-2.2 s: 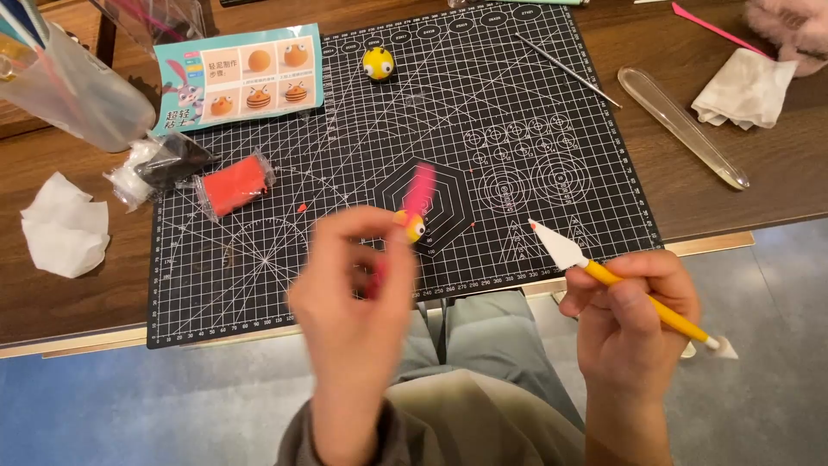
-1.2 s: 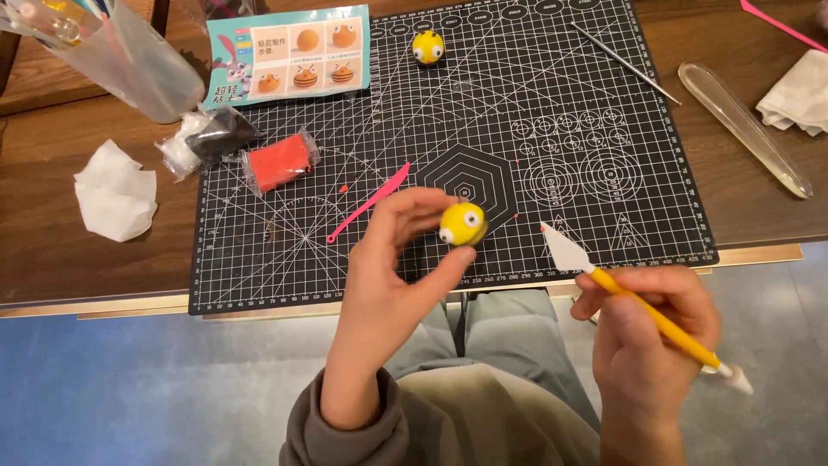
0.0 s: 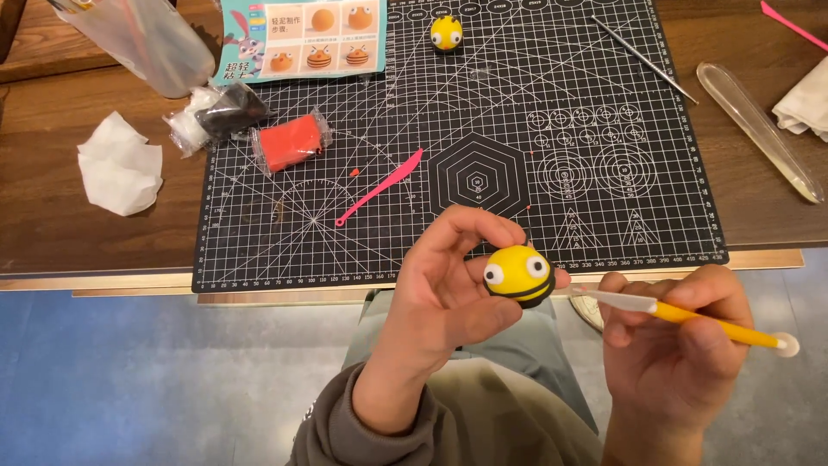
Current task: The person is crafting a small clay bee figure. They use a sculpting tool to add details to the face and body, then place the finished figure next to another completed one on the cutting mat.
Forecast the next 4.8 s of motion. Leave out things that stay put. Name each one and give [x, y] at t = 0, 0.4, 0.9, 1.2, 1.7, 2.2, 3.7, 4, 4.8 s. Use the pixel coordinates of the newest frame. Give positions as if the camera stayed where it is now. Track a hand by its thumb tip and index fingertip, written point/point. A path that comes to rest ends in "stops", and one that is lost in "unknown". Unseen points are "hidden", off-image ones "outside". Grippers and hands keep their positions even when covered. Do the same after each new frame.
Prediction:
yellow and black clay bee: [520, 276] [528, 282] [532, 282] [533, 282] [534, 283] [531, 279] [471, 189] stops
yellow sculpting tool with white tips: [678, 315] [671, 320] [667, 314] [664, 311] [655, 307] [655, 306] [634, 209] [616, 221] [610, 222]
left hand: [521, 310]/[504, 247] [528, 318]/[524, 242] [527, 312]/[530, 245] [524, 309]/[530, 241] [525, 310]/[530, 244] [521, 303]/[524, 240] [465, 205]/[456, 172] stops
right hand: [697, 318]/[672, 301] [682, 324]/[652, 309] [682, 316]/[646, 303] [678, 313]/[644, 300] [672, 311]/[638, 299] [671, 308]/[637, 297] [623, 226]/[619, 208] [607, 235]/[598, 225] [596, 233]/[588, 226]

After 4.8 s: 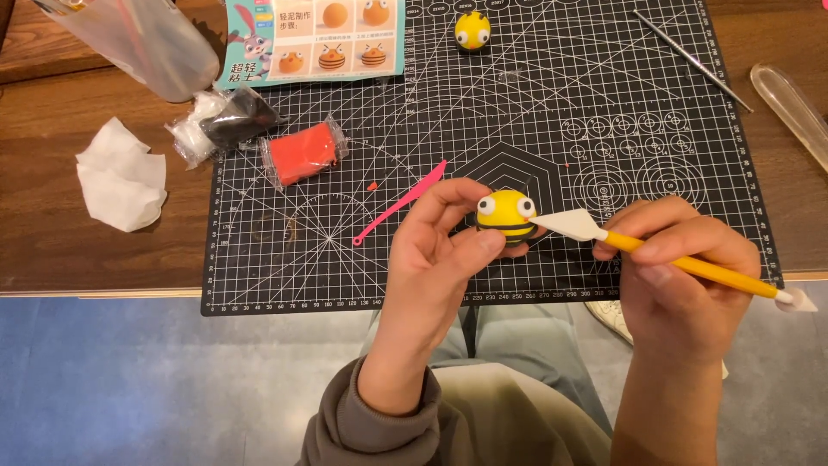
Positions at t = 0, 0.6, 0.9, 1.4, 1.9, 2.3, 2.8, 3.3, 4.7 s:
yellow sculpting tool with white tips: [670, 258] [670, 258] [668, 257] [670, 257] [694, 226] [621, 162] [607, 145] stops
left hand: [496, 235]/[488, 196] [496, 235]/[488, 196] [494, 236]/[487, 197] [495, 235]/[487, 196] [494, 232]/[481, 193] [510, 240]/[475, 198] [520, 247]/[483, 205] [524, 250]/[488, 210] [530, 252]/[490, 220]
right hand: [647, 263]/[639, 256] [644, 263]/[637, 255] [646, 264]/[638, 256] [648, 263]/[642, 255] [689, 219]/[671, 207] [671, 190]/[626, 133] [553, 217]/[557, 208] [551, 219]/[558, 212] [547, 224]/[555, 213]

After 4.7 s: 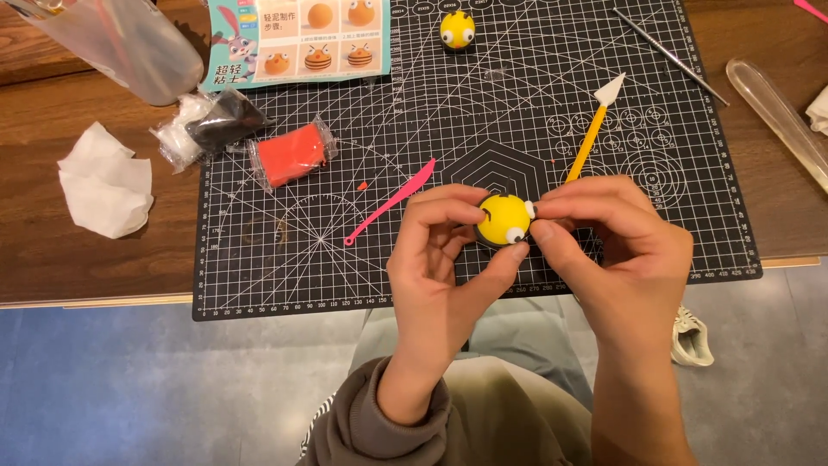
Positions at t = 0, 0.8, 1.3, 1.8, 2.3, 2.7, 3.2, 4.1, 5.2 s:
yellow and black clay bee: [505, 220] [503, 220] [500, 216] [498, 218] [465, 217] [468, 342] [441, 393] [441, 382] [444, 371]
yellow sculpting tool with white tips: [589, 142] [589, 142] [589, 142] [589, 142] [690, 165] outside [615, 463] [597, 425] [586, 408]
left hand: [518, 249]/[478, 219] [517, 248]/[478, 221] [506, 246]/[471, 207] [497, 244]/[469, 202] [456, 235]/[450, 201] [452, 371]/[449, 315] [430, 433]/[417, 359] [439, 428]/[409, 354] [442, 408]/[417, 345]
right hand: [534, 221]/[541, 210] [532, 224]/[540, 216] [546, 229]/[556, 218] [586, 148]/[629, 103] [687, 154]/[658, 99] [790, 464]/[747, 458] [633, 428]/[628, 416] [621, 400]/[615, 397] [605, 384]/[600, 378]

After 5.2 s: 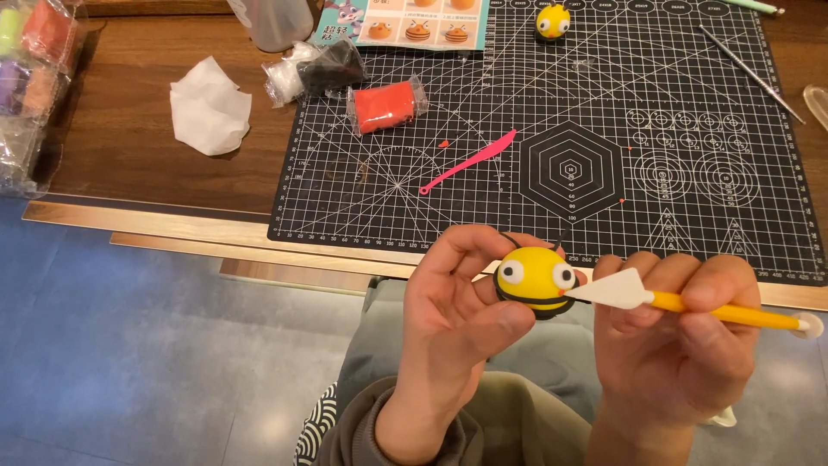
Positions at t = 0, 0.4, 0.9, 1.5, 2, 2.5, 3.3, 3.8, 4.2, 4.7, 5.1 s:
yellow and black clay bee: [536, 281] [535, 278] [533, 275] [532, 272] [531, 272] [532, 272] [505, 112] [534, 146] stops
yellow sculpting tool with white tips: [693, 307] [699, 306] [696, 302] [687, 301] [684, 299] [680, 294] [723, 191] [686, 205] [672, 201] stops
left hand: [531, 313]/[509, 257] [529, 306]/[508, 255] [524, 302]/[506, 251] [525, 300]/[509, 247] [527, 303]/[505, 248] [528, 302]/[506, 249] [495, 127]/[487, 90] [519, 164]/[514, 130] [516, 164]/[511, 128] [521, 166]/[513, 129] [524, 164]/[517, 128]
right hand: [693, 318]/[692, 306] [698, 315]/[693, 312] [696, 317]/[695, 306] [687, 314]/[681, 300] [683, 311]/[678, 297] [677, 304]/[676, 290] [707, 176]/[718, 155] [662, 197]/[672, 190] [650, 196]/[662, 188] stops

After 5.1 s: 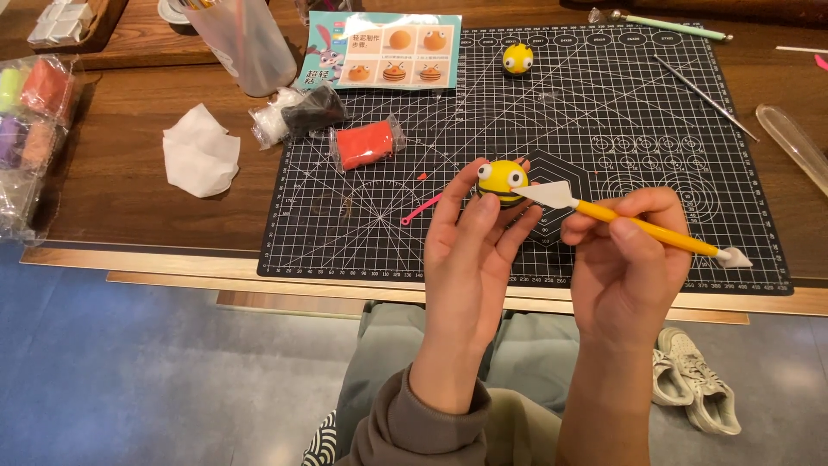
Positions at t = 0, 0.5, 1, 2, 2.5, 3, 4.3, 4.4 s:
yellow and black clay bee: [502, 183] [502, 184] [488, 178] [330, 183] [319, 180] [320, 182] [575, 151] [574, 151]
yellow sculpting tool with white tips: [630, 225] [631, 226] [746, 228] [690, 222] [628, 214] [438, 205] [688, 234] [685, 234]
left hand: [491, 200]/[486, 165] [492, 203]/[484, 167] [469, 200]/[462, 170] [316, 207]/[303, 184] [303, 198]/[297, 178] [308, 204]/[294, 178] [579, 167]/[579, 140] [577, 167]/[573, 141]
right hand: [617, 220]/[622, 209] [616, 220]/[621, 211] [739, 213]/[737, 199] [668, 201]/[655, 180] [601, 197]/[584, 180] [417, 213]/[406, 190] [662, 213]/[657, 204] [662, 212]/[656, 205]

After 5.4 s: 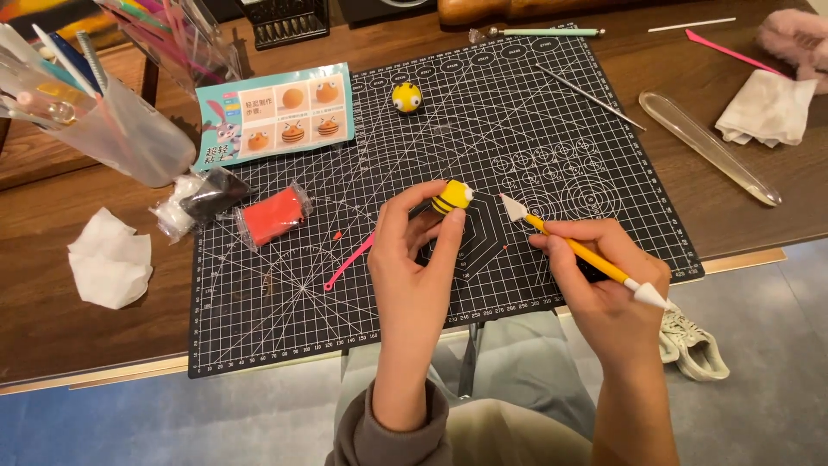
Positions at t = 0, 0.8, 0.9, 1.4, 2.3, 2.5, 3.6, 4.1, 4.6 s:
yellow and black clay bee: [453, 198] [450, 193] [458, 187] [493, 172] [493, 174] [489, 172] [498, 181] [496, 174] [479, 186]
yellow sculpting tool with white tips: [583, 252] [585, 251] [586, 251] [582, 250] [585, 250] [588, 251] [589, 255] [603, 252] [624, 267]
left hand: [457, 213]/[447, 188] [453, 209]/[444, 183] [460, 202]/[455, 178] [496, 184]/[492, 160] [495, 185]/[489, 161] [492, 186]/[485, 160] [508, 190]/[496, 163] [498, 190]/[489, 156] [482, 202]/[472, 169]
right hand: [555, 234]/[548, 226] [556, 233]/[549, 227] [558, 232]/[552, 227] [558, 232]/[548, 225] [557, 233]/[550, 225] [561, 233]/[553, 226] [560, 237]/[554, 229] [576, 235]/[568, 229] [587, 248]/[584, 240]

